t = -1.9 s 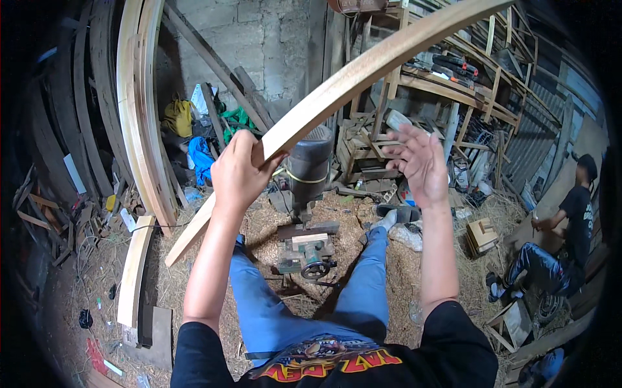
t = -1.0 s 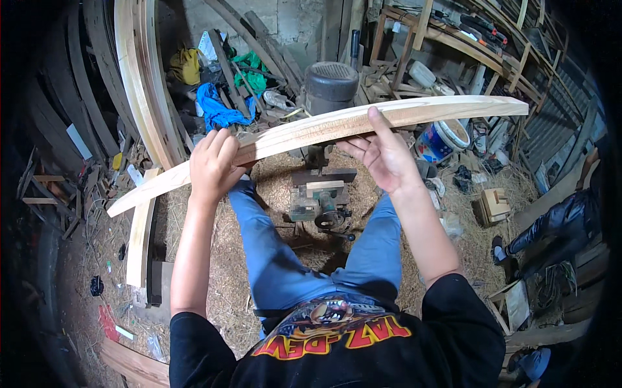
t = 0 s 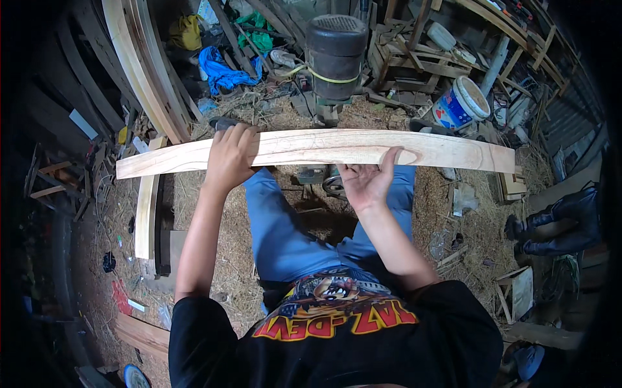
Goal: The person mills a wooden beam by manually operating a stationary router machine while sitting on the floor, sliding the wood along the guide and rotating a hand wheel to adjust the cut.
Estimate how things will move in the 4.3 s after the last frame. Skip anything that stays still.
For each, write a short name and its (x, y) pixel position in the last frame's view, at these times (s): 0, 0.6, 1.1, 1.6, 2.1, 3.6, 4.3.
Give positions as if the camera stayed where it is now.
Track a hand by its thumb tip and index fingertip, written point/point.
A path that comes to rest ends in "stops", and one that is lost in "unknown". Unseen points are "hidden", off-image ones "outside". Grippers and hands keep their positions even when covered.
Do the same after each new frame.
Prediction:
long curved pale wooden beam: (316, 147) (322, 165) (301, 173) (278, 182) (260, 177) (256, 171) (243, 162)
left hand: (255, 162)/(255, 131) (268, 187)/(259, 160) (263, 190)/(258, 160) (250, 193)/(246, 169) (227, 181)/(218, 165) (236, 177)/(234, 169) (262, 174)/(265, 152)
right hand: (401, 147)/(366, 133) (384, 163)/(359, 153) (389, 194)/(394, 172) (365, 200)/(375, 185) (315, 189)/(325, 177) (354, 173)/(355, 156) (344, 159)/(347, 149)

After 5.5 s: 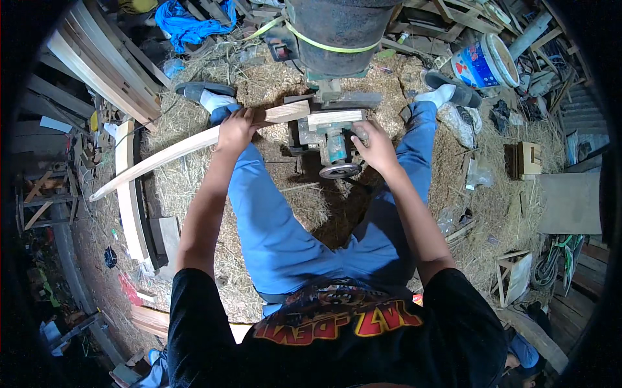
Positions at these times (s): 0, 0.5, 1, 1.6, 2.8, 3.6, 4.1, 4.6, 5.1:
long curved pale wooden beam: (199, 142) (201, 143) (199, 143) (198, 137) (221, 123) (250, 118) (266, 116) (269, 116) (282, 113)
left hand: (256, 126)/(250, 110) (251, 136)/(239, 114) (206, 152)/(187, 136) (206, 144)/(191, 133) (247, 128)/(233, 114) (239, 127)/(236, 113) (268, 123)/(264, 107) (266, 122)/(263, 107) (274, 121)/(271, 107)
right hand: (354, 137)/(357, 125) (353, 140)/(353, 128) (275, 135)/(269, 122) (264, 128)/(254, 116) (353, 133)/(354, 118) (355, 130)/(355, 109) (363, 128)/(369, 109) (362, 128)/(370, 109) (366, 127)/(375, 111)

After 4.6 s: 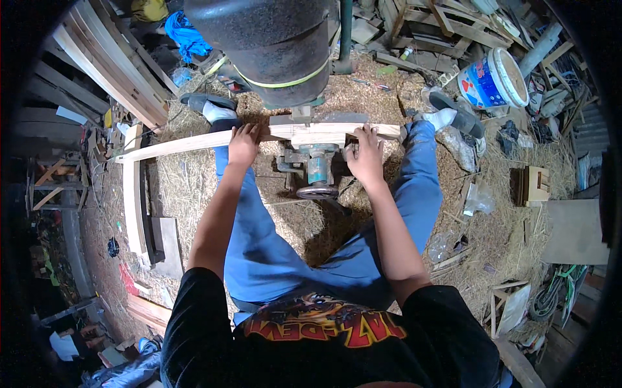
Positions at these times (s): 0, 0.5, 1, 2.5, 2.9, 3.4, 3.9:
long curved pale wooden beam: (258, 134) (269, 132) (265, 134) (245, 136) (245, 136) (245, 136) (253, 134)
left hand: (259, 138)/(257, 124) (266, 138)/(264, 124) (267, 138)/(263, 124) (293, 194)/(296, 186) (297, 193)/(299, 185) (269, 155)/(267, 143) (251, 137)/(251, 125)
right hand: (350, 149)/(359, 130) (353, 148)/(364, 132) (354, 160)/(359, 152) (314, 214)/(324, 208) (315, 216)/(327, 209) (353, 159)/(356, 152) (362, 134)/(366, 118)

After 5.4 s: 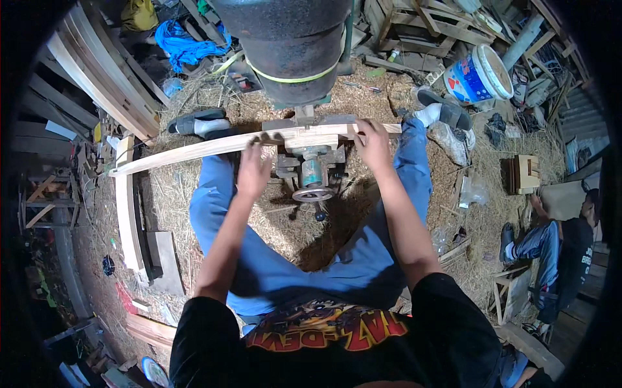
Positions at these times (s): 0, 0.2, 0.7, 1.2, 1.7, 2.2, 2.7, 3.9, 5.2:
long curved pale wooden beam: (255, 140) (242, 142) stops
left hand: (270, 157)/(262, 141) (310, 203)/(298, 181) (321, 207)/(298, 183) (316, 205)/(304, 177) (316, 200)/(300, 180) (300, 185)/(304, 181) (300, 191)/(299, 183) (303, 194)/(301, 187) (296, 194)/(293, 191)
right hand: (356, 135)/(356, 122) (347, 153)/(348, 140) (336, 197)/(339, 189) (334, 196)/(335, 181) (335, 190)/(335, 182) (343, 184)/(337, 189) (336, 184)/(334, 192) (333, 184)/(332, 179) (341, 175)/(334, 183)

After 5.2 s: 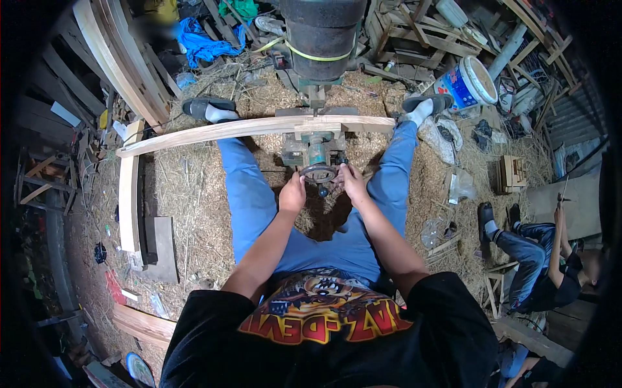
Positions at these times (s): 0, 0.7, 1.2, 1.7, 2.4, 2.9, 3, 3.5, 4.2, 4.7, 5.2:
metal hand wheel: (320, 174) (325, 172) (332, 180) (326, 178) (331, 186) (333, 183) (329, 182) stops
left hand: (301, 177)/(299, 176) (308, 169)/(310, 170) (308, 150)/(302, 157) (305, 155)/(299, 157) (311, 157)/(308, 157) (312, 155)/(303, 156) (310, 153)/(304, 157) (301, 153)/(304, 159) (308, 156)/(297, 154) (307, 153)/(296, 158) (300, 156)/(297, 156)
right hand: (343, 163)/(335, 171) (341, 169)/(334, 178) (338, 182)/(330, 184) (334, 168)/(323, 176) (338, 176)/(332, 188) (330, 173)/(324, 183) (330, 173)/(323, 184) (334, 172)/(333, 185) (334, 174)/(327, 183) stops

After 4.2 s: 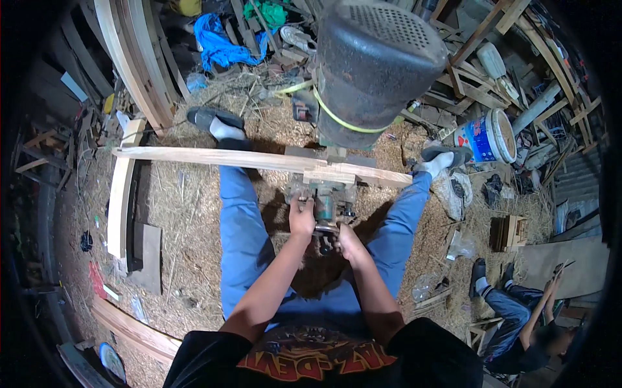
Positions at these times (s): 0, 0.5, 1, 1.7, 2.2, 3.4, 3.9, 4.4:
left hand: (312, 200)/(301, 192) (312, 195)/(299, 196) (304, 196)/(301, 194) (303, 200)/(298, 189) (312, 191)/(305, 189) (294, 193)/(292, 196) (295, 187)/(291, 190) (311, 192)/(298, 188)
right hand: (337, 220)/(328, 229) (334, 217)/(325, 227) (339, 217)/(329, 229) (341, 218)/(330, 228) (335, 212)/(323, 224) (348, 205)/(359, 188) (351, 202)/(363, 186) (361, 204)/(364, 192)

